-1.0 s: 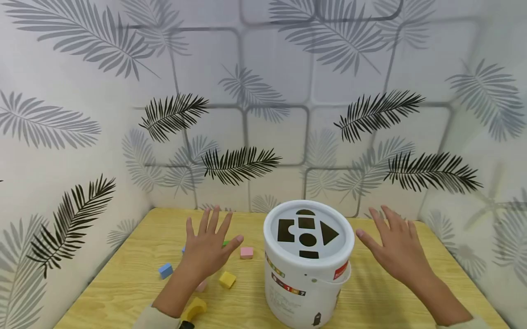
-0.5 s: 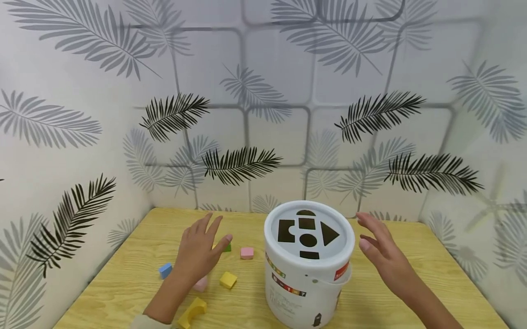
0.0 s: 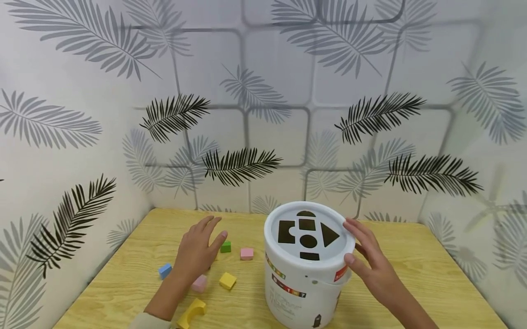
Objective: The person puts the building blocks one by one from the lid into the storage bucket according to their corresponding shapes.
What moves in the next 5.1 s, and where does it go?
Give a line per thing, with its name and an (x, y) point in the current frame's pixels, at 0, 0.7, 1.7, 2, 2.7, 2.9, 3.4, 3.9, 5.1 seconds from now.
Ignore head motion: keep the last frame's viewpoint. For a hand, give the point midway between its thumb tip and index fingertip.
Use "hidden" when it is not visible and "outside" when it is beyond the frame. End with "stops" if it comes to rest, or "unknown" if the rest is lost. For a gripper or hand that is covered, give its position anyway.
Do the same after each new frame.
green rectangular block: (226, 247) (226, 247) (226, 247) (226, 247) (228, 238) (231, 231) (250, 216) (286, 224) (316, 254)
left hand: (228, 220) (233, 230) (231, 238) (231, 239) (233, 231) (236, 224) (252, 211) (282, 220) (310, 243)

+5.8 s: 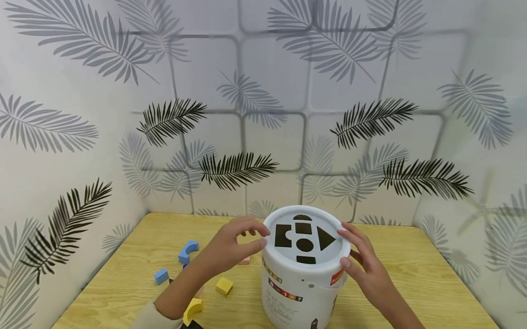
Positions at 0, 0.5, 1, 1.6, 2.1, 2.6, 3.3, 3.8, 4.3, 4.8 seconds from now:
pink semicircular block: (244, 260) (244, 260) (244, 260) (244, 260) (244, 258) (244, 258) (243, 259) (244, 235) (249, 213) (281, 212)
left hand: (269, 233) (246, 237) (249, 243) (250, 245) (251, 249) (249, 251) (248, 248) (249, 227) (254, 209) (285, 209)

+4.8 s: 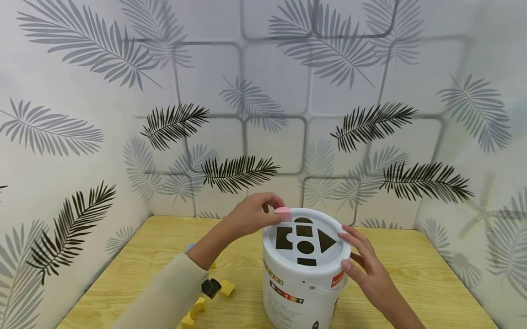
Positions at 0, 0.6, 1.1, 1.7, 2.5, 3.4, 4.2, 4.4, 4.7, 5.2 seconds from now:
pink semicircular block: (282, 214) (301, 214) (304, 217) hidden hidden hidden hidden hidden hidden hidden
yellow cube block: (210, 260) (210, 260) (210, 260) (210, 260) (210, 260) (210, 260) (210, 258) (210, 255) (216, 241) (238, 226)
left hand: (286, 211) (302, 210) (304, 215) (291, 211) (232, 229) (221, 248) (220, 249) (221, 245) (227, 232) (248, 219)

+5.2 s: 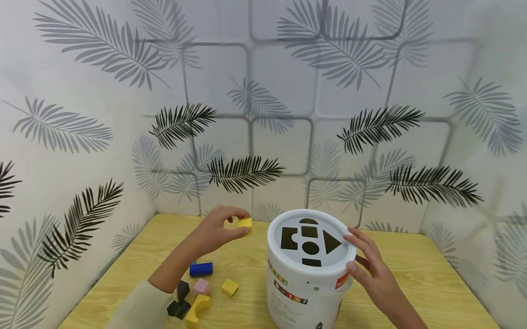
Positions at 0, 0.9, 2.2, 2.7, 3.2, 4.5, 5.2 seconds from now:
yellow cube block: (245, 225) (304, 226) hidden hidden hidden hidden hidden
dark blue cylinder block: (201, 269) (201, 269) (201, 269) (201, 269) (201, 269) (205, 269) (213, 259)
left hand: (253, 219) (306, 220) (308, 225) (282, 219) (241, 228) (219, 260) (225, 245)

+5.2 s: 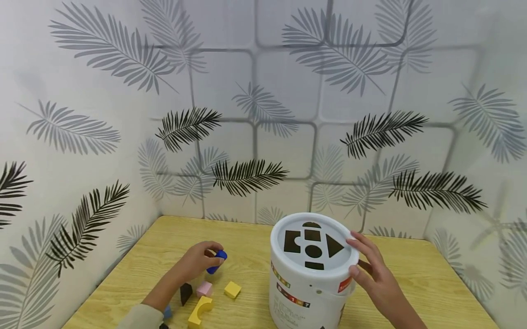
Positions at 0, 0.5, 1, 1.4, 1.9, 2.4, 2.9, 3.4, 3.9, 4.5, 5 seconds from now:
dark blue cylinder block: (217, 261) (235, 251) (251, 231) (273, 225) (305, 236) (313, 242) (314, 249) hidden hidden hidden hidden
left hand: (228, 248) (244, 236) (255, 218) (275, 213) (303, 223) (310, 229) (312, 240) (308, 236) (262, 220) (218, 229) (207, 238)

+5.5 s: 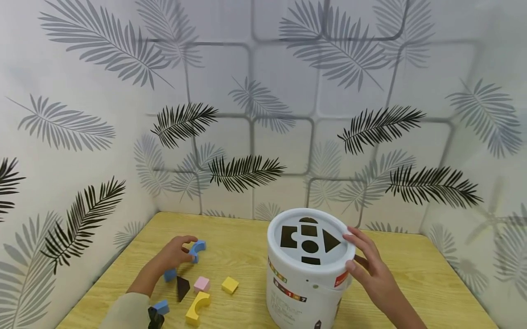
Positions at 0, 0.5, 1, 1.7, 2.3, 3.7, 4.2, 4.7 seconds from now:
light blue arch block: (196, 250) (199, 250) (201, 250) (214, 242) (233, 231) (285, 230) (287, 235) (285, 243)
left hand: (204, 242) (206, 240) (209, 241) (221, 232) (238, 222) (286, 222) (289, 227) (290, 227)

